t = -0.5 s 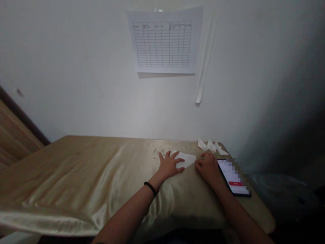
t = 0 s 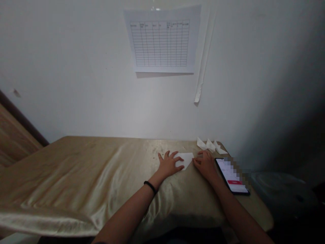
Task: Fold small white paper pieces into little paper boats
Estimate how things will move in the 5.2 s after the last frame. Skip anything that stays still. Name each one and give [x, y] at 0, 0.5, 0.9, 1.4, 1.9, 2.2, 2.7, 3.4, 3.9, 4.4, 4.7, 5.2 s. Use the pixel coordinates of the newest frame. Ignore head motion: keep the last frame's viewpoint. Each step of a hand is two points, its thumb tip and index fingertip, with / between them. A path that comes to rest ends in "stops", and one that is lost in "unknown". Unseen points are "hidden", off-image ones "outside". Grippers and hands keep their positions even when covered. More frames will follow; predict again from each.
right hand: [195, 159]/[194, 160] [191, 167]/[189, 168] [188, 172]/[186, 173] [191, 164]/[188, 163] [189, 161]/[189, 159] stops

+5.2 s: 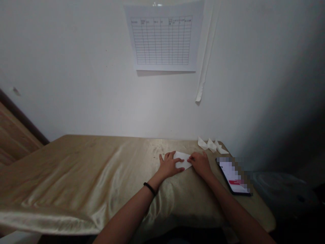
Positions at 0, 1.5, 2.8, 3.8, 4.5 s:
right hand: [190, 159]/[190, 161] [189, 160]/[189, 160] [188, 160]/[188, 160] [189, 168]/[189, 160] [196, 161]/[195, 156]

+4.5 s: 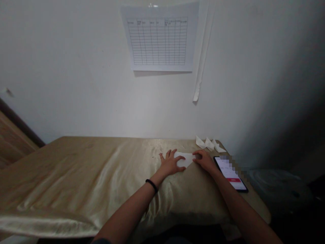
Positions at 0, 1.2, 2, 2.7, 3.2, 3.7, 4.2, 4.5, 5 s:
left hand: [186, 170]/[184, 159] [182, 166]/[183, 159] [182, 166]/[183, 159] [182, 166]/[183, 159] [182, 166]/[183, 159] [182, 166]/[183, 159] [182, 166]/[183, 159] [182, 164]/[183, 159] [186, 169]/[183, 159]
right hand: [195, 160]/[193, 155] [190, 163]/[192, 154] [190, 158]/[193, 154] [193, 158]/[192, 153] [194, 157]/[190, 153] [196, 154]/[192, 152] [197, 156]/[192, 152] [191, 158]/[192, 153] [187, 163]/[192, 153]

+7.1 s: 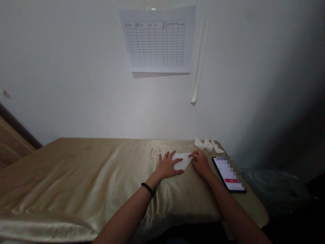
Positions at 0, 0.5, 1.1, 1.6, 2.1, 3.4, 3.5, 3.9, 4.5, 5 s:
left hand: [184, 173]/[182, 160] [183, 175]/[181, 160] [180, 172]/[179, 165] [180, 169]/[176, 167] [178, 173]/[177, 167] [178, 164]/[179, 163] stops
right hand: [195, 159]/[188, 157] [187, 163]/[184, 161] [187, 163]/[183, 161] [185, 166]/[183, 164] [184, 168]/[184, 164] [185, 166]/[183, 163] stops

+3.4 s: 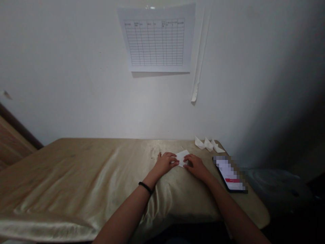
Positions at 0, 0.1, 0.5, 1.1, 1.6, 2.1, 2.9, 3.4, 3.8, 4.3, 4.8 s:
left hand: [178, 163]/[179, 163] [179, 164]/[179, 163] [179, 163]/[179, 163] [179, 162]/[180, 162] [179, 162]/[180, 163] [179, 162]/[180, 162] [182, 165]/[180, 161] [181, 165]/[179, 161] [177, 163]/[179, 161] [170, 160]/[178, 160] [173, 164]/[177, 159]

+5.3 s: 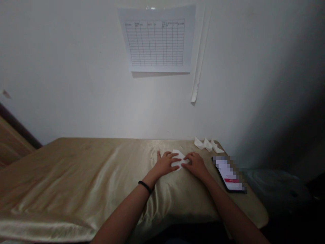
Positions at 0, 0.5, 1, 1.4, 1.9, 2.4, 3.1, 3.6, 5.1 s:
right hand: [183, 164]/[184, 159] [187, 162]/[186, 157] [191, 160]/[186, 157] [190, 161]/[187, 161] [189, 157]/[186, 156] [188, 160]/[186, 157] [185, 174]/[183, 158] [189, 156]/[187, 156] [183, 165]/[181, 161]

